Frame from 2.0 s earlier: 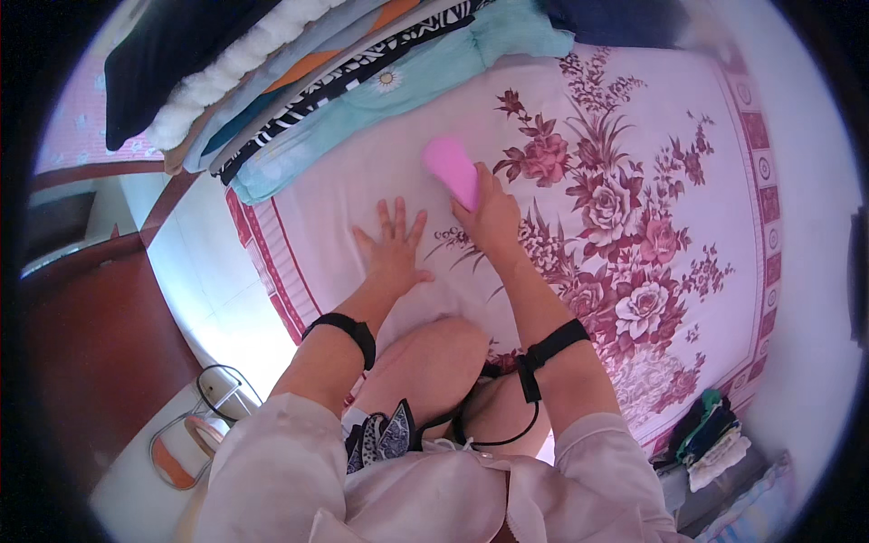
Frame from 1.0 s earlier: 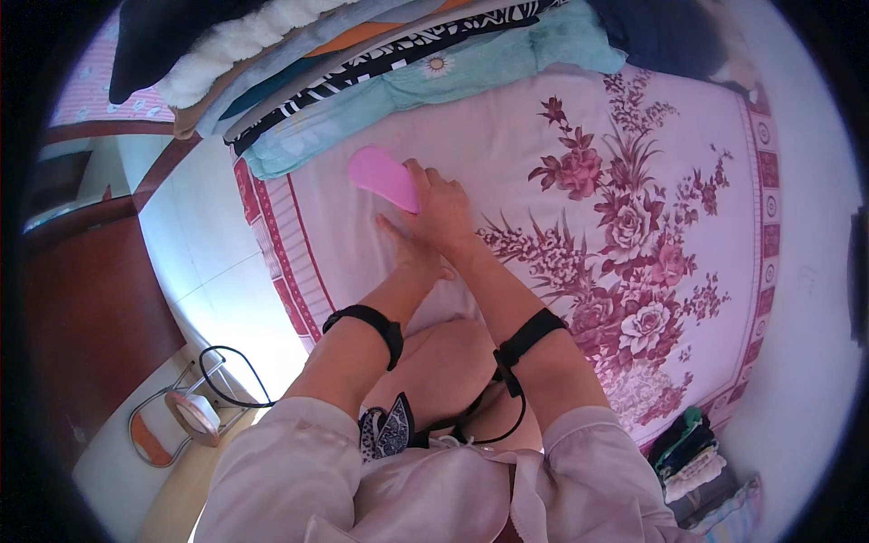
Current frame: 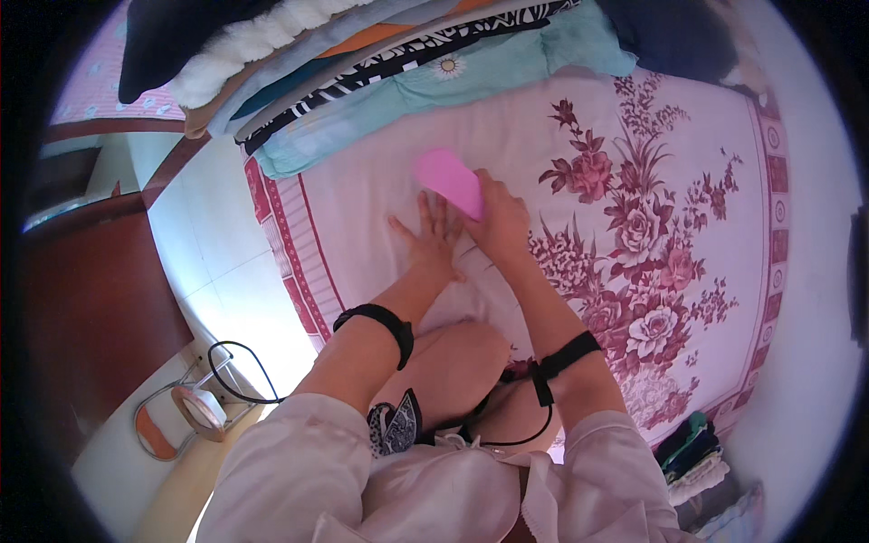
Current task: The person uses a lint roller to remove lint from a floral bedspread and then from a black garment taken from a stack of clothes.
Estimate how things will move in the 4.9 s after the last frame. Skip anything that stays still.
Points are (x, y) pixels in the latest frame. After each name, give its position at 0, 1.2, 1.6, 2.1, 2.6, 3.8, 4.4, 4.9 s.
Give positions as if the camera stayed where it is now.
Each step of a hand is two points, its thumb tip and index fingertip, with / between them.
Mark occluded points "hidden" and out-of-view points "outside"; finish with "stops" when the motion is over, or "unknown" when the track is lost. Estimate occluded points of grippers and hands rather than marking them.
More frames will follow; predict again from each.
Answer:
pink lint roller: (449, 182) (564, 207) (561, 205) (541, 209) (476, 219) (409, 257) (412, 284) (439, 318)
left hand: (462, 279)/(458, 215) (443, 273)/(440, 202) (442, 270)/(443, 199) (442, 273)/(449, 228) (380, 270)/(374, 234) (382, 275)/(382, 257) (375, 274)/(374, 261) (372, 266)/(374, 254)
right hand: (464, 210)/(484, 170) (546, 229)/(583, 215) (547, 221)/(581, 211) (520, 232)/(553, 226) (452, 247)/(490, 227) (395, 280)/(430, 253) (400, 308)/(439, 290) (418, 336)/(454, 331)

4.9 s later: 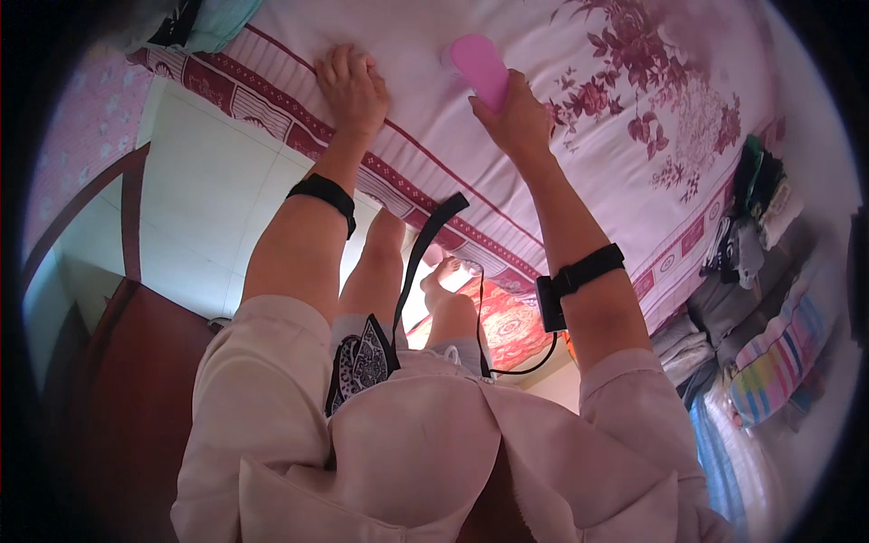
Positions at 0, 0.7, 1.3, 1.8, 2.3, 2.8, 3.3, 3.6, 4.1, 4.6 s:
pink lint roller: (479, 71) (538, 84) (534, 98) (535, 97) (535, 94) (549, 65) (564, 31) (551, 35) (583, 44) (576, 50)
left hand: (374, 71)/(369, 56) (396, 87)/(370, 57) (387, 96)/(365, 65) (390, 96)/(365, 68) (391, 95)/(367, 66) (391, 95)/(369, 64) (388, 94)/(367, 64) stops
right hand: (469, 100)/(502, 78) (507, 98)/(549, 88) (504, 110)/(552, 103) (505, 109)/(553, 102) (508, 107)/(552, 100) (526, 79)/(568, 74) (548, 48)/(584, 41) (549, 57)/(579, 46) (567, 64)/(599, 55) (558, 72)/(586, 61)

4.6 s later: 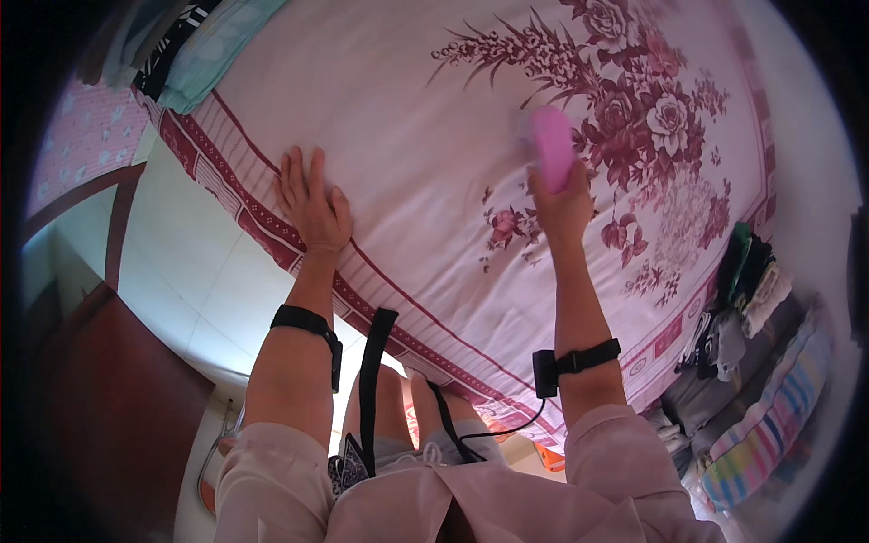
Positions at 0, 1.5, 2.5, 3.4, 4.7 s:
pink lint roller: (550, 145) (414, 249) (422, 317) (508, 357) (553, 326)
left hand: (335, 187)/(317, 148) (339, 184)/(321, 147) (352, 196)/(352, 157) (477, 291)/(509, 268) (473, 294)/(499, 272)
right hand: (526, 172)/(560, 158) (408, 281)/(447, 255) (410, 340)/(451, 330) (487, 365)/(514, 370) (534, 325)/(561, 336)

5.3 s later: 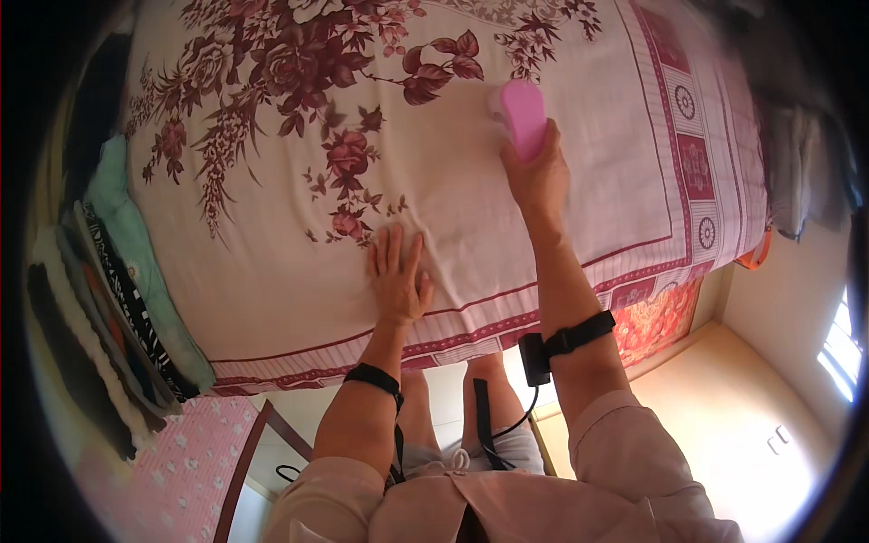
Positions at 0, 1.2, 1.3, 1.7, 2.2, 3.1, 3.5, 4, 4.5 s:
pink lint roller: (521, 117) (546, 263) (577, 262) (545, 274) (551, 211) (676, 197) (680, 261) (676, 237) (627, 149)
right hand: (494, 146)/(529, 119) (548, 282)/(584, 255) (567, 280)/(602, 260) (547, 292)/(581, 264) (557, 233)/(591, 205) (654, 205)/(683, 207) (657, 266)/(684, 266) (652, 243)/(676, 244) (607, 171)/(641, 155)

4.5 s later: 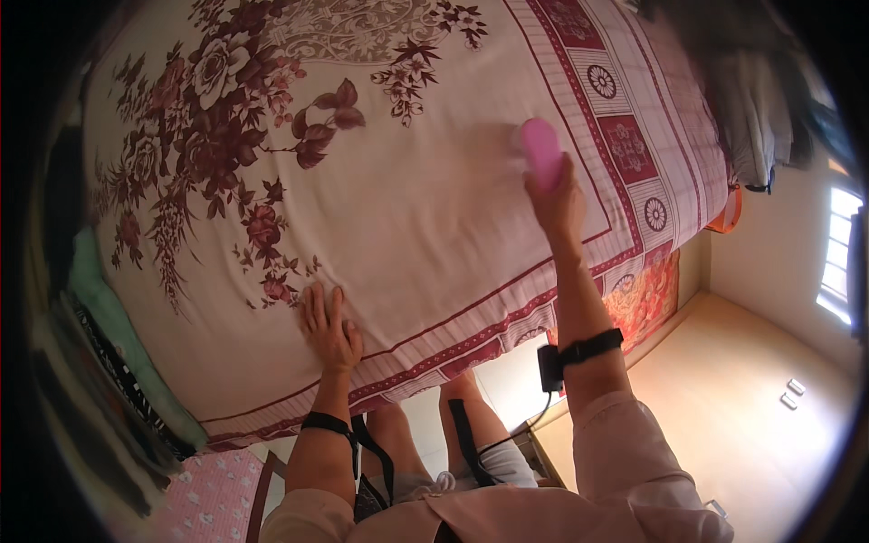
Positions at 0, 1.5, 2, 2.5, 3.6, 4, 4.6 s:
pink lint roller: (539, 151) (376, 170) (397, 141) (302, 126) (220, 176) (286, 338) (286, 281)
left hand: (346, 319)/(335, 288) (358, 321)/(344, 288) (360, 320)/(347, 285) (367, 317)/(349, 284) (346, 336)/(325, 309) (328, 374)/(317, 354) (320, 394)/(314, 379)
right hand: (521, 180)/(557, 153) (389, 196)/(402, 144) (395, 177)/(421, 131) (311, 161)/(310, 117) (235, 207)/(228, 162) (305, 347)/(281, 310) (296, 314)/(297, 263)

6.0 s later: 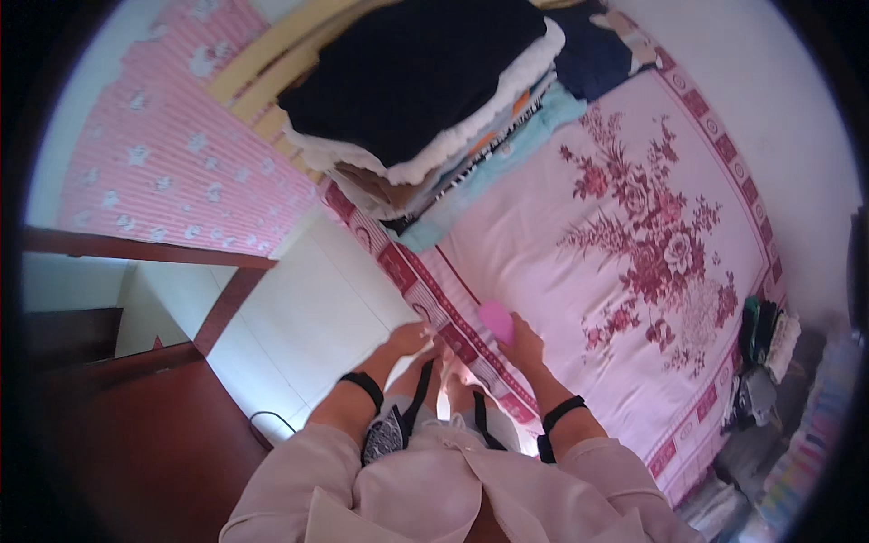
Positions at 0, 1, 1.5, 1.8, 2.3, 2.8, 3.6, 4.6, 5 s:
pink lint roller: (497, 320) (499, 160) (379, 111) (427, 35) (373, 86) (341, 89) (350, 99) (469, 7) (468, 10)
left hand: (431, 338)/(431, 334) (364, 115)/(370, 135) (355, 136)/(351, 156) (355, 140)/(354, 156) (343, 137)/(349, 155) (331, 135)/(334, 146) (334, 144)/(336, 152) stops
right hand: (496, 339)/(512, 310) (493, 191)/(505, 175) (400, 133)/(401, 83) (426, 66)/(438, 33) (389, 106)/(395, 64) (361, 103)/(362, 65) (369, 117)/(370, 81) (461, 27)/(481, 13) (466, 32)/(479, 10)

